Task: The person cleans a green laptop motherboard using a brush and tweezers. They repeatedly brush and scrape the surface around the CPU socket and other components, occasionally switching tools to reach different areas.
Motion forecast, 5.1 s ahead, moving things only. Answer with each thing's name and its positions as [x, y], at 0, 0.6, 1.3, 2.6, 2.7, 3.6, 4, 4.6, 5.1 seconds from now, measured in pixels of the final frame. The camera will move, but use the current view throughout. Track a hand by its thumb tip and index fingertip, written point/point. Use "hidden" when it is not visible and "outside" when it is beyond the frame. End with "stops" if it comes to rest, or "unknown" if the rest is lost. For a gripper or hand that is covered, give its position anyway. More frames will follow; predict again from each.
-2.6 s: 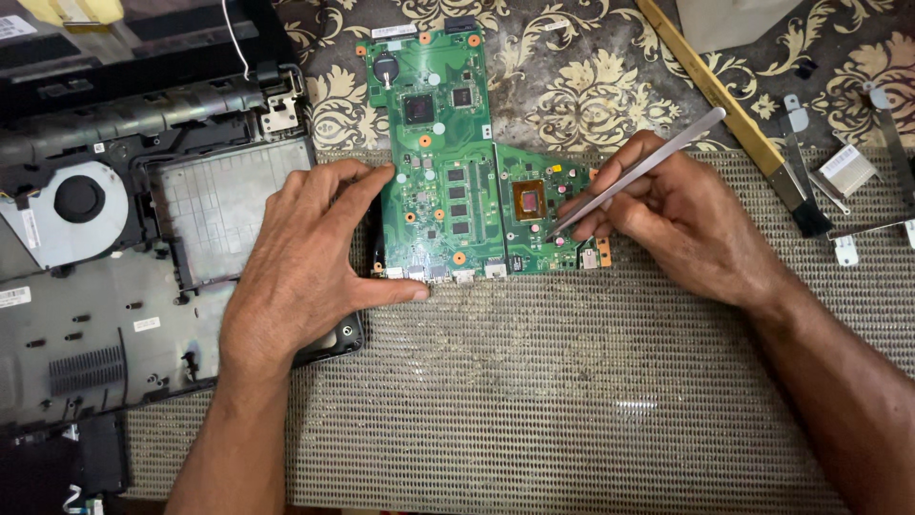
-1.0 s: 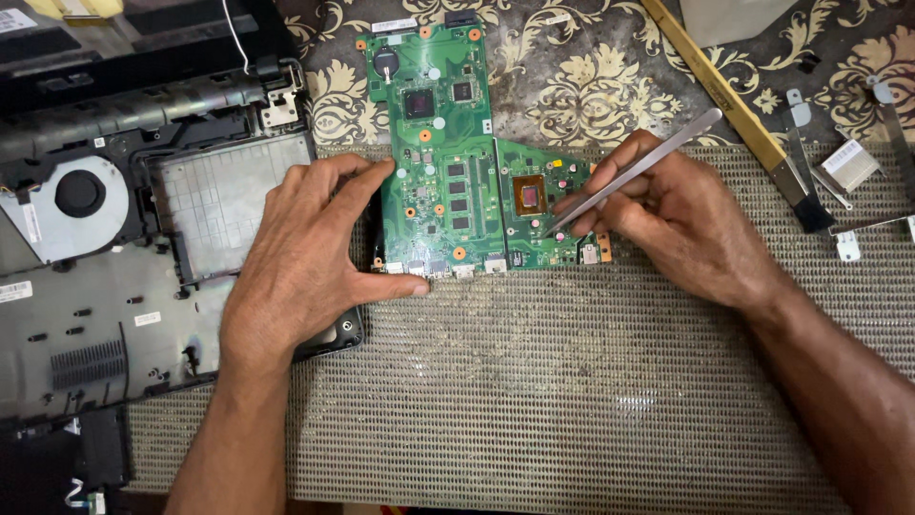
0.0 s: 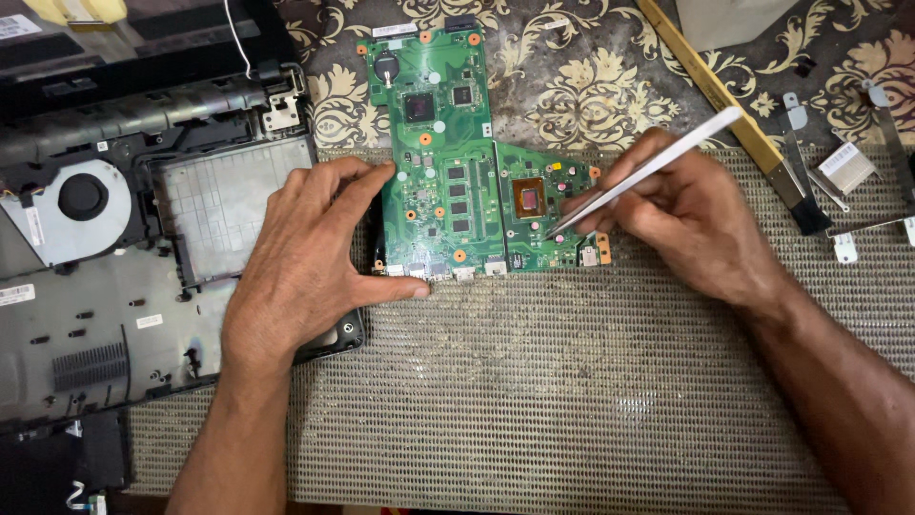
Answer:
metal tweezers: [645, 170] [675, 201] [644, 218] stops
right hand: [613, 204]/[606, 195] [609, 221]/[614, 208] [578, 246]/[582, 229] stops

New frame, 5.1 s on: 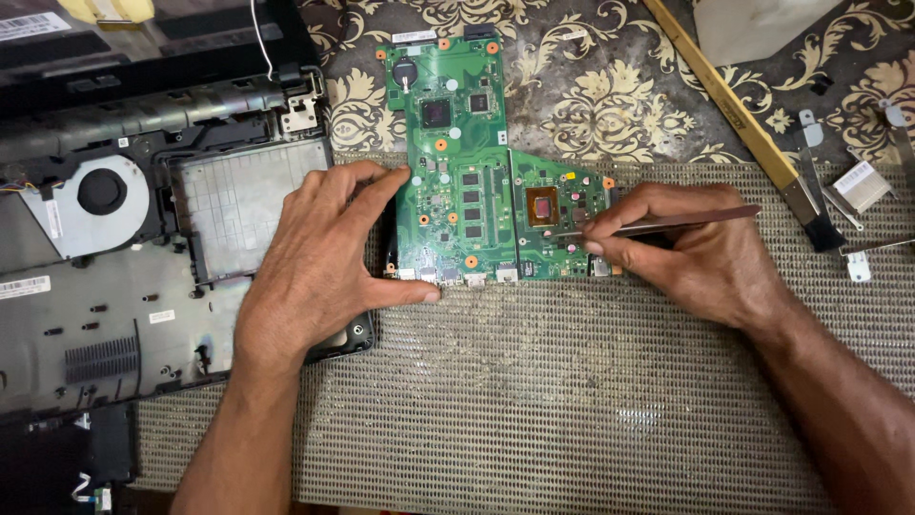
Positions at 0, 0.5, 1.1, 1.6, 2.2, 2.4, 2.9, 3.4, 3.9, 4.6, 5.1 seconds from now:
metal tweezers: [658, 223] [656, 222] [656, 221] [658, 220] [655, 226] [652, 239] [654, 245] [655, 247] [652, 238] [666, 223] [662, 224]

